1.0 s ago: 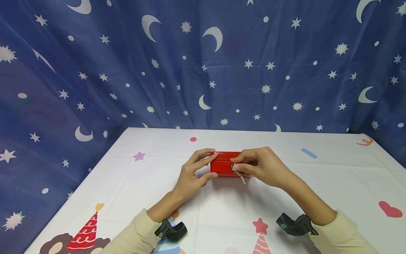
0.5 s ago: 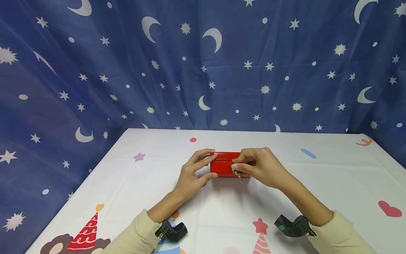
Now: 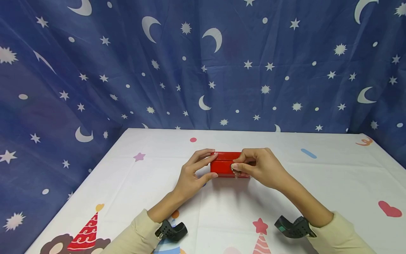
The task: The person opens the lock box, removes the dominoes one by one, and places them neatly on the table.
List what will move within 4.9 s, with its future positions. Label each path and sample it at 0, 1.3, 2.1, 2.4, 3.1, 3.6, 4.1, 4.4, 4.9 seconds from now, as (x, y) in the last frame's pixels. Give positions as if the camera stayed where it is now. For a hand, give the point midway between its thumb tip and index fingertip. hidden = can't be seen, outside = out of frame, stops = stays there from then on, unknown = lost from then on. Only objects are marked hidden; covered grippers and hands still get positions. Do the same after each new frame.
silver keys on a ring: (237, 173) (233, 172) (233, 170) (233, 171) (233, 178) (233, 180) stops
right hand: (234, 170) (234, 170) (251, 159) (250, 161) (251, 166) stops

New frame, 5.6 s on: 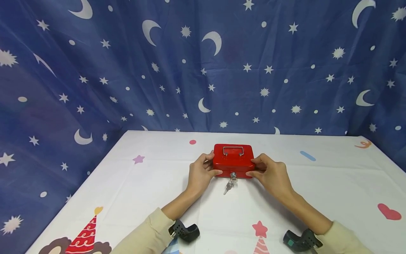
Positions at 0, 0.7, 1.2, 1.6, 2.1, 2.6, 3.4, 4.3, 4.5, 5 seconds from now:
left hand: (218, 163) (217, 161) (217, 160) (213, 160) (214, 160) (215, 159) (214, 159) (214, 157) (214, 155) (215, 151)
right hand: (250, 168) (248, 164) (248, 159) (250, 162) (250, 163) (250, 162) (250, 163) (250, 161) (250, 159) (251, 154)

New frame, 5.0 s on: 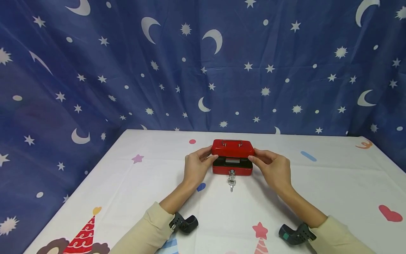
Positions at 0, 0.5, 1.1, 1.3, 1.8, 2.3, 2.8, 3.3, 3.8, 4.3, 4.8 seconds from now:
red metal lock box: (233, 157) (232, 157) (233, 155) (233, 154) (233, 152) stops
left hand: (215, 151) (214, 147) (214, 141) (214, 140) (214, 136) (214, 135) (215, 139) (215, 142) (216, 146) (215, 150) (215, 149)
right hand: (251, 154) (253, 148) (253, 142) (253, 140) (253, 138) (253, 137) (251, 139) (249, 144) (248, 144) (249, 145) (253, 142)

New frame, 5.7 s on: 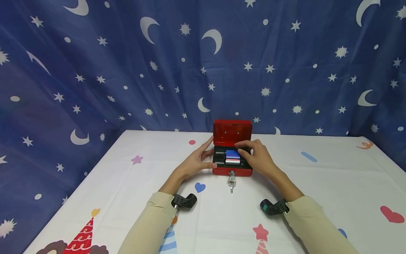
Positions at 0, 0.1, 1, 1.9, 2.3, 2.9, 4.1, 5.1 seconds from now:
blue domino: (233, 152) (233, 152) (232, 152) (232, 153) (232, 153) (232, 152) (232, 149) (256, 144)
right hand: (237, 149) (236, 149) (235, 150) (235, 149) (234, 151) (234, 151) (237, 146) (259, 142)

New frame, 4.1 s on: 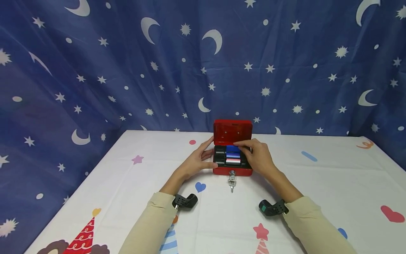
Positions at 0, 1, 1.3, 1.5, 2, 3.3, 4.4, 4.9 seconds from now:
blue domino: (233, 149) (256, 143) (258, 147) (261, 149) (264, 153) stops
right hand: (237, 146) (259, 142) (262, 145) (265, 147) (268, 151) stops

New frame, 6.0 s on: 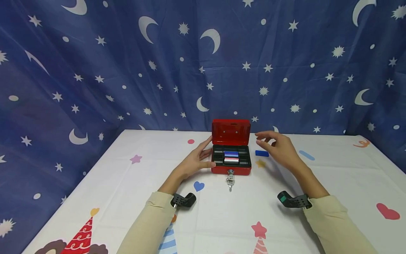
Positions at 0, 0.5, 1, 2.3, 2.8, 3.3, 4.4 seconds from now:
right hand: (255, 139) (247, 143) (238, 150) (233, 153) (233, 152) (234, 150) (234, 148)

